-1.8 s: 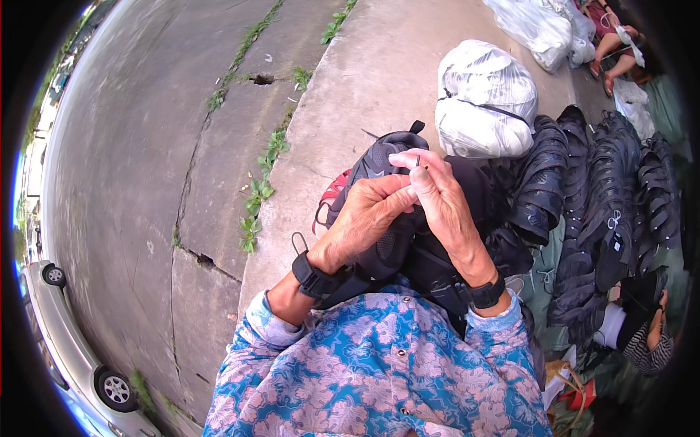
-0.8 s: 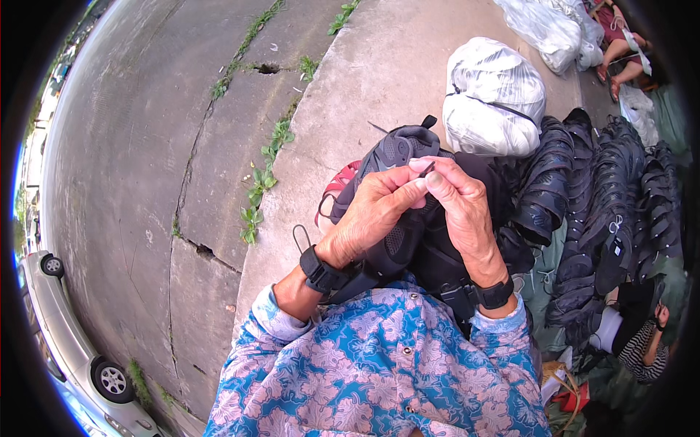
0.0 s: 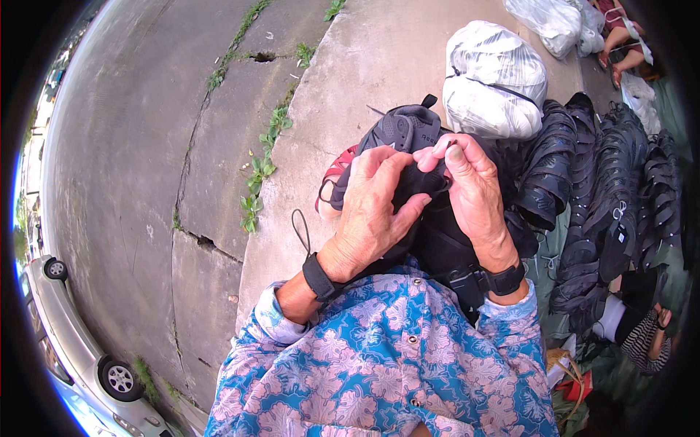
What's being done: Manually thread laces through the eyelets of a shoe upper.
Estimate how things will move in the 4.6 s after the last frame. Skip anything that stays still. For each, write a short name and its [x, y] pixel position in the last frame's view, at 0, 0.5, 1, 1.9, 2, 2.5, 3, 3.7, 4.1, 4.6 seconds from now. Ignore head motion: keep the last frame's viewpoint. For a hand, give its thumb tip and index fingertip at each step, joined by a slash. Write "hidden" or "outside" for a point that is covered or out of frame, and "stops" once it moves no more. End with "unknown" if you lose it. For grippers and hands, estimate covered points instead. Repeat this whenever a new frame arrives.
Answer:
dark flat shoelace: [448, 158] [465, 175] [479, 191] [378, 195] [377, 194] [387, 186] [403, 198] [448, 203] [433, 194] [416, 199]
left hand: [421, 202]/[412, 162] [405, 216]/[386, 163] [368, 198]/[366, 189] [326, 148]/[348, 135] [318, 145]/[341, 130] [319, 143]/[343, 128] [341, 159]/[367, 144] [371, 170]/[399, 155] [348, 165]/[378, 149] [355, 171]/[381, 153]

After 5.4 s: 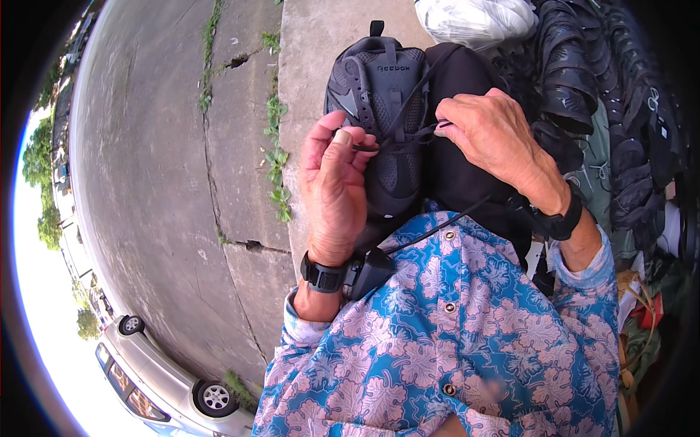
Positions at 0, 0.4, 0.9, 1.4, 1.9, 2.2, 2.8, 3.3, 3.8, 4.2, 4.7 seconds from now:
dark flat shoelace: [405, 138] [403, 138] [422, 135] [427, 143] [426, 97] [438, 119] [386, 135] [384, 143] [410, 124] [416, 118] [417, 119]
left hand: [336, 136]/[339, 113] [358, 156]/[341, 128] [408, 147]/[411, 136] [414, 158]/[410, 157] [418, 157]/[411, 151] [376, 160]/[366, 124] [355, 152]/[347, 130] [357, 154]/[359, 143] [383, 161]/[388, 148] [389, 161]/[401, 149] [390, 154]/[399, 145]
right hand: [445, 128]/[451, 120] [443, 141]/[447, 120] [435, 142]/[441, 132] [443, 149]/[444, 146] [451, 55]/[456, 47] [503, 85]/[509, 78] [416, 112]/[423, 104] [414, 125]/[423, 118] [452, 98]/[457, 94] [444, 103]/[446, 96] [444, 104]/[446, 97]

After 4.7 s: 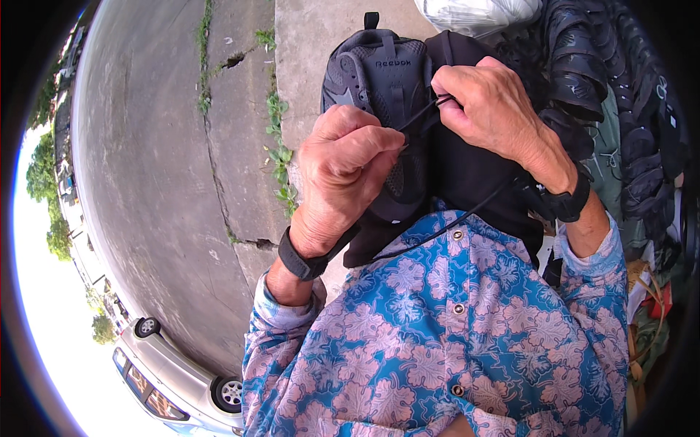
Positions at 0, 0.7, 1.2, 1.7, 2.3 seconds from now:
dark flat shoelace: [419, 116] [435, 104] [431, 111] [425, 117] [426, 124]
left hand: [392, 155]/[401, 146] [380, 149]/[385, 135] [384, 131]/[383, 123] [412, 117]/[412, 117] [419, 126]/[410, 131]
right hand: [447, 98]/[448, 91] [502, 62]/[501, 51] [465, 83]/[467, 68] [431, 120]/[420, 105] [428, 127]/[419, 110]

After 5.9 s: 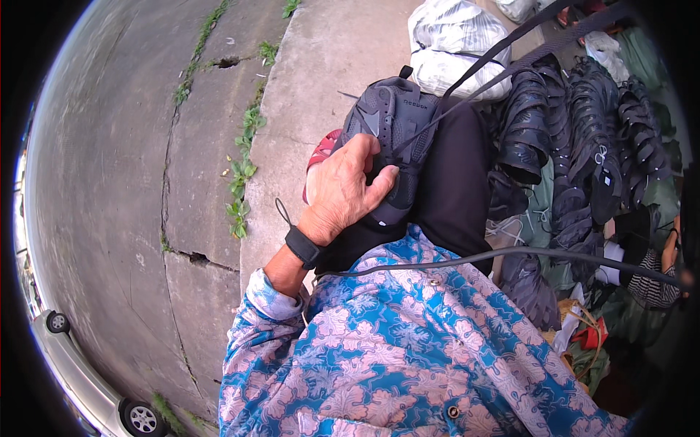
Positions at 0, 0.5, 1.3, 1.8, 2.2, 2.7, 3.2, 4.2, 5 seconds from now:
dark gray Reebok shoe upper: [392, 149] [392, 149] hidden hidden [394, 153] [413, 146] [408, 142] [388, 143] [398, 143]
dark flat shoelace: hidden hidden hidden hidden [519, 80] [342, 94] [323, 123] [266, 182] [347, 132]
left hand: [387, 172]/[374, 156] [394, 175]/[376, 148] [430, 69]/[442, 70] [572, 106]/[565, 142] outside [234, 15]/[254, 9] [198, 80]/[207, 78] [149, 128]/[166, 136] [252, 133]/[254, 157]

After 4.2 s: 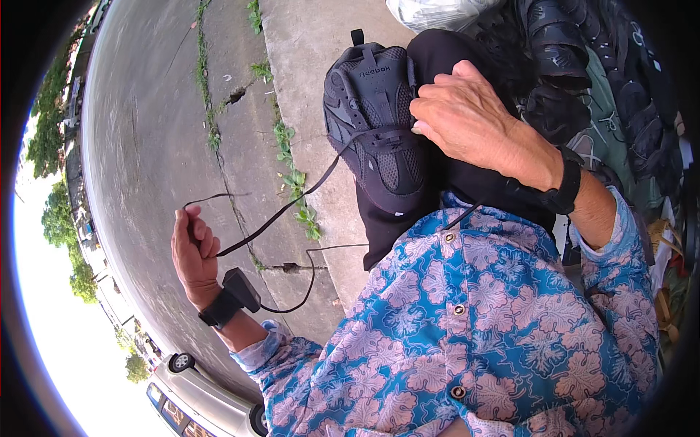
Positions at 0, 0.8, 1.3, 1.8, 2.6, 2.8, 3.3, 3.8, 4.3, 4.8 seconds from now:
dark flat shoelace: [295, 200] [313, 145] [364, 131] [377, 141] [377, 106] [377, 107] [373, 136] [367, 138] [402, 74] [410, 81]
left hand: [178, 211]/[195, 208] [238, 189]/[255, 201] [356, 140]/[355, 117] [359, 141]/[353, 142] [370, 145]/[363, 99] [370, 147]/[367, 95] [371, 155]/[362, 135] [374, 156]/[362, 137] [366, 130]/[360, 119] [407, 115]/[410, 108]
right hand: [425, 125]/[431, 117] [417, 101]/[415, 101] [374, 131]/[378, 126] [395, 133]/[393, 129] [393, 115]/[379, 97] [392, 115]/[378, 103] [388, 131]/[375, 123] [382, 134]/[376, 131] [445, 32]/[441, 24] [433, 126]/[436, 125]

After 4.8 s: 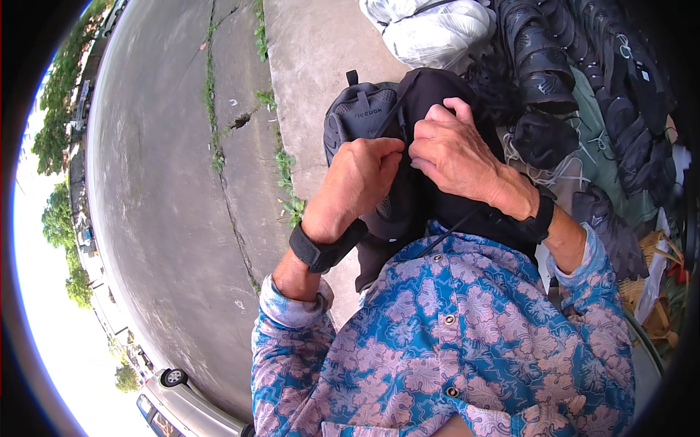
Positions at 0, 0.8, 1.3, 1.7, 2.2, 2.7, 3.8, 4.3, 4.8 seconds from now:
dark flat shoelace: [398, 118] [399, 116] [392, 115] [410, 95] [413, 109] [410, 108] [386, 120] [402, 114] [418, 109]
left hand: [394, 151]/[398, 144] [399, 161]/[395, 166] [373, 114]/[374, 106] [397, 106]/[389, 98] [394, 95]/[388, 97] [381, 80]/[378, 83] [364, 145]/[335, 127] [392, 187]/[341, 154] [369, 177]/[358, 158]
right hand: [419, 159]/[421, 159] [417, 158]/[411, 141] [390, 136]/[399, 129] [406, 62]/[408, 71] [415, 62]/[415, 70] [415, 59]/[406, 72] [368, 62]/[361, 84] unknown

